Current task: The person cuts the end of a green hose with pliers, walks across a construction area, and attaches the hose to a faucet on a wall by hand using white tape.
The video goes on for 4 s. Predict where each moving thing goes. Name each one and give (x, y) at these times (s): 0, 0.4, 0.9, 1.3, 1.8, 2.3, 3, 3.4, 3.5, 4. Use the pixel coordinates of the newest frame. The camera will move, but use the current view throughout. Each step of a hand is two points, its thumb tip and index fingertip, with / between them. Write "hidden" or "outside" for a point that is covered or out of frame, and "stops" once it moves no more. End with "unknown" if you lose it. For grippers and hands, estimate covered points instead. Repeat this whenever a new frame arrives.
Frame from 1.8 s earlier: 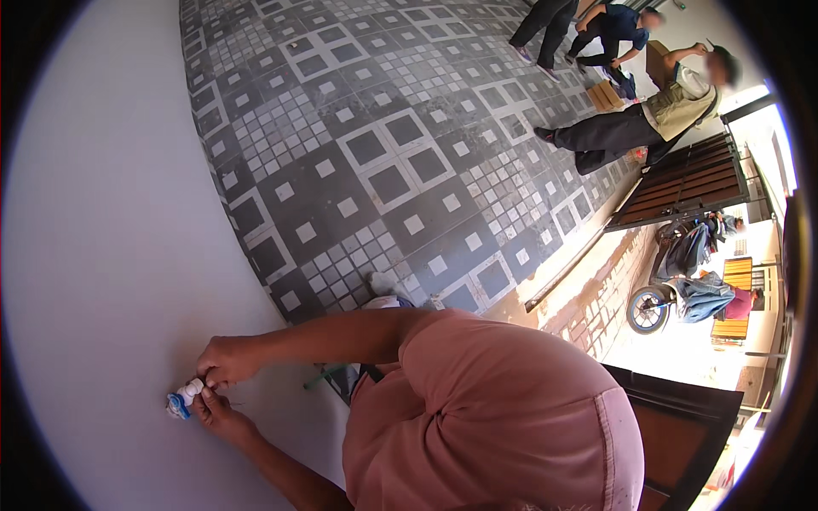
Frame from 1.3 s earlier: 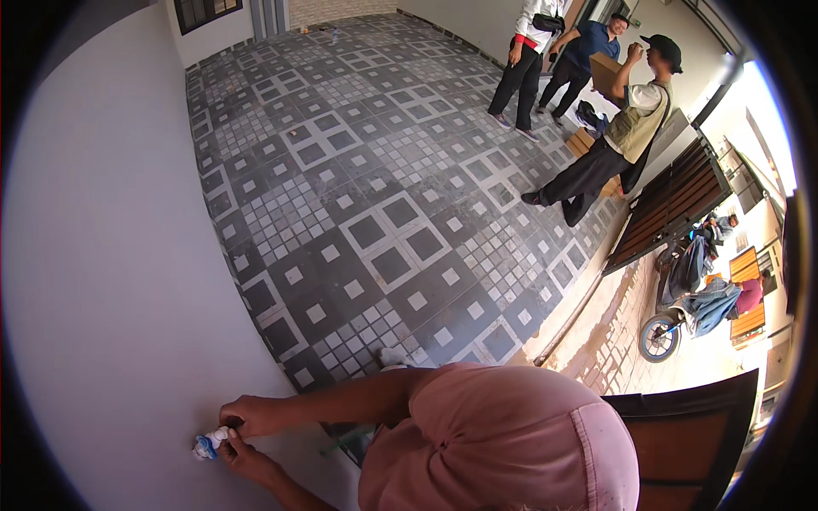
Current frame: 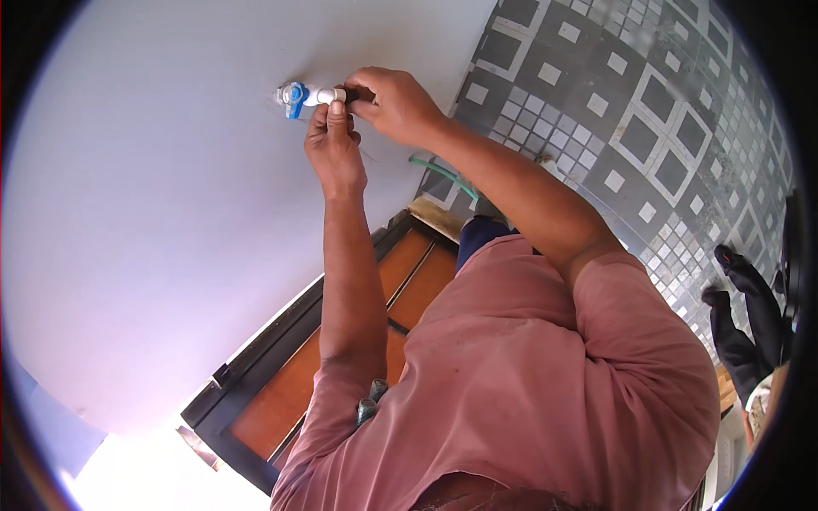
thin metal wire: (367, 155) (374, 158) (372, 160) (362, 154) (348, 139) (350, 136) (350, 132) (350, 130) (350, 131) hidden
left hand: (337, 99)/(346, 95) (337, 101)/(344, 94) (337, 101)/(346, 97) (338, 102)/(343, 92) (347, 102)/(348, 90) (347, 96)/(347, 81) (344, 97)/(347, 91) (349, 96)/(348, 85) stops
right hand: (354, 100)/(353, 88) (355, 108)/(352, 99) (352, 103)/(351, 93) (354, 89)/(348, 96) (356, 83)/(337, 98) (356, 87)/(335, 93) (360, 84)/(338, 98) (356, 85)/(338, 89) (358, 81)/(338, 92) (364, 81)/(341, 94)

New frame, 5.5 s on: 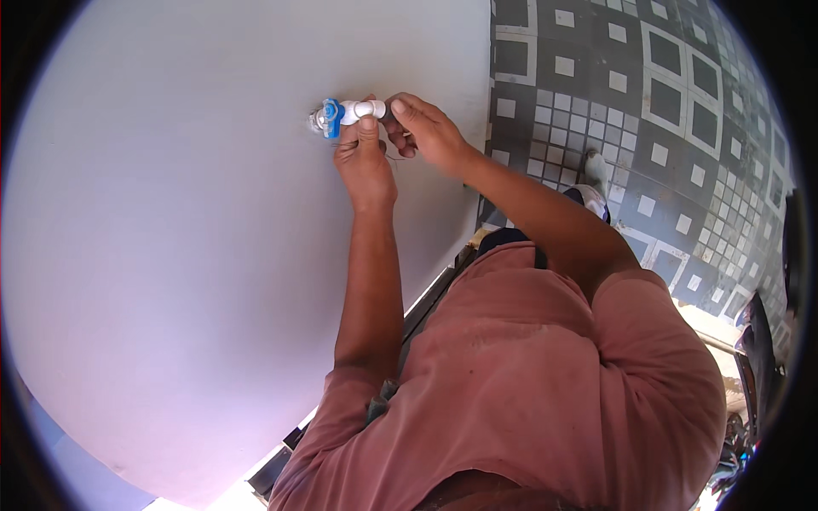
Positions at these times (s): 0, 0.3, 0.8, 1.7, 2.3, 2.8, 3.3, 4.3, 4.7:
left hand: (366, 114)/(374, 104) (362, 113)/(376, 103) (363, 113)/(376, 107) (371, 116)/(379, 106) (389, 112)/(391, 104) (390, 111)/(394, 105) (383, 111)/(381, 102) (392, 107)/(387, 105) (387, 114)/(385, 106)
right hand: (394, 96)/(387, 122) (382, 91)/(393, 120) (384, 91)/(400, 119) (393, 94)/(381, 117) (395, 98)/(374, 121) (396, 100)/(371, 116) (395, 102)/(388, 127) (390, 87)/(381, 118) (398, 90)/(381, 114)

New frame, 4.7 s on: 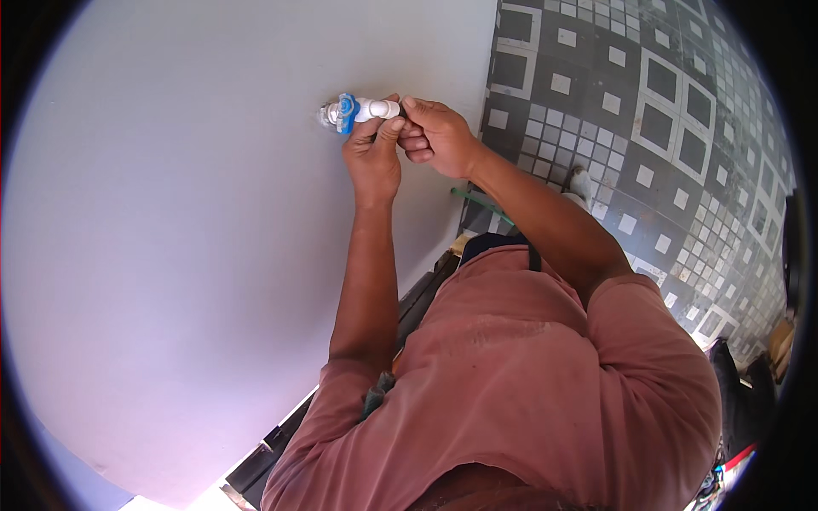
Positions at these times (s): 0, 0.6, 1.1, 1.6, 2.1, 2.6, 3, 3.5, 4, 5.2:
right hand: (411, 93)/(391, 114) (409, 104)/(416, 134) unknown

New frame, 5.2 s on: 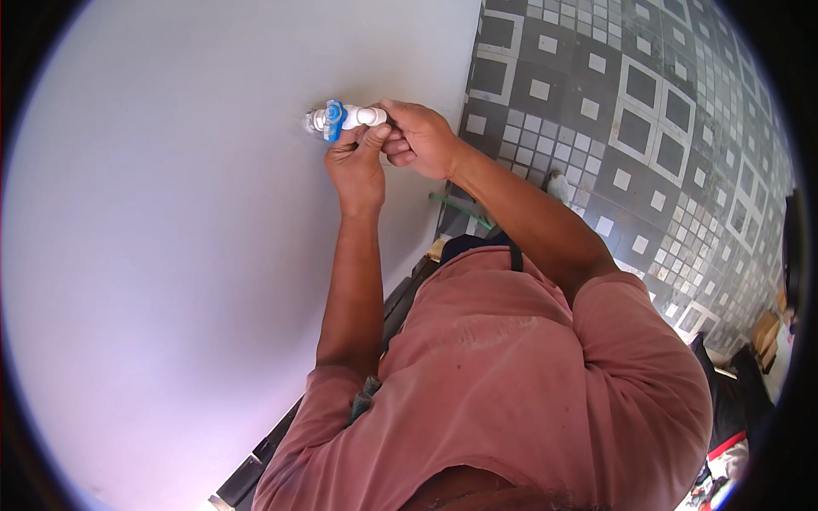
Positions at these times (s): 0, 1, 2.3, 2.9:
right hand: (388, 94)/(369, 122) (393, 98)/(386, 132) (390, 102)/(395, 135) (387, 99)/(386, 130)

